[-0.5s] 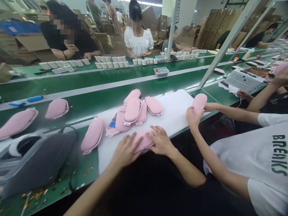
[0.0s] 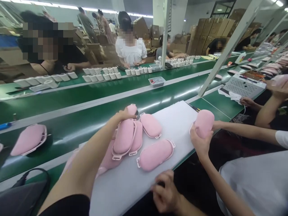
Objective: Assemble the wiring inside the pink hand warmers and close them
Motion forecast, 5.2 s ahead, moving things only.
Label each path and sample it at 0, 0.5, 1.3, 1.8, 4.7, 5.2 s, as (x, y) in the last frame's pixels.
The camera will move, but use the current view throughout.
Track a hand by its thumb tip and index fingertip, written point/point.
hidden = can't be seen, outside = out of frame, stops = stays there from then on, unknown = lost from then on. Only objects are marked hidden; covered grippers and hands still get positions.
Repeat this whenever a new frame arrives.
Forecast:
pink hand warmer: (156, 154) (153, 153) (136, 208) (138, 205) outside (129, 215)
pink hand warmer: (114, 138) (102, 162) (71, 213) stops
right hand: (158, 185)/(153, 178) (157, 167)/(154, 143) outside/(128, 188) (139, 203)/(126, 193) unknown

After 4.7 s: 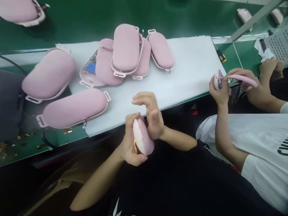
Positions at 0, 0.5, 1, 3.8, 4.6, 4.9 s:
pink hand warmer: (143, 137) (137, 121) (131, 104) (152, 13) stops
pink hand warmer: (75, 109) (75, 109) (75, 109) (88, 108) (132, 104) (130, 104)
pink hand warmer: (22, 10) (22, 10) (22, 10) (95, 50) (53, 109) (53, 109)

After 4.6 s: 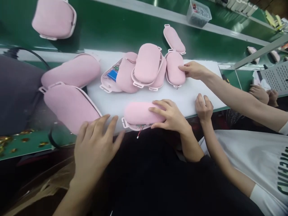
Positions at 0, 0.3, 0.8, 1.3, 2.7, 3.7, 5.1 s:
pink hand warmer: (144, 114) (144, 115) (141, 111) (137, 119) (128, 120) (125, 118) (127, 119)
left hand: (123, 131)/(119, 115) (143, 129)/(124, 108) (144, 124)/(125, 99) (139, 138)/(118, 102) (140, 139)/(121, 111) (141, 140)/(121, 110) (138, 139)/(122, 112)
right hand: (149, 128)/(149, 109) (154, 123)/(151, 108) (158, 105)/(149, 103) (127, 105)/(132, 90) (136, 117)/(132, 121) (131, 124)/(135, 124) unknown

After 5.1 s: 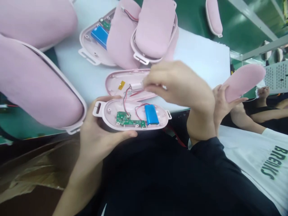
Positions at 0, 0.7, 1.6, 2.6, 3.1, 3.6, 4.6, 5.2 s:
pink hand warmer: (133, 108) (133, 108) (130, 118) (131, 114) (129, 116) (131, 117) (131, 125) (135, 126)

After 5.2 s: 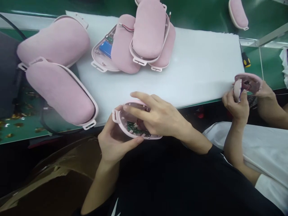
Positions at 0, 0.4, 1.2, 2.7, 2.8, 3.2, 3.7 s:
pink hand warmer: (137, 122) (133, 122) (135, 123) (133, 123) (132, 124) (134, 126) (132, 125)
left hand: (145, 137)/(124, 105) (142, 136)/(121, 106) (139, 138)/(116, 106) unknown

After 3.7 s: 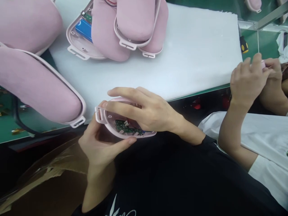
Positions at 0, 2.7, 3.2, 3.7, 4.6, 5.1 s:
pink hand warmer: (126, 119) (163, 161) (147, 106) (149, 97) outside outside
pink hand warmer: hidden outside outside outside outside (122, 8)
left hand: (138, 134)/(108, 103) (176, 169)/(165, 174) (149, 105)/(143, 90) (153, 108)/(150, 95) (126, 84)/(89, 58) (132, 92)/(127, 75)
right hand: (125, 117)/(102, 110) (139, 105)/(141, 119) (149, 69)/(149, 80) (165, 94)/(159, 95) unknown

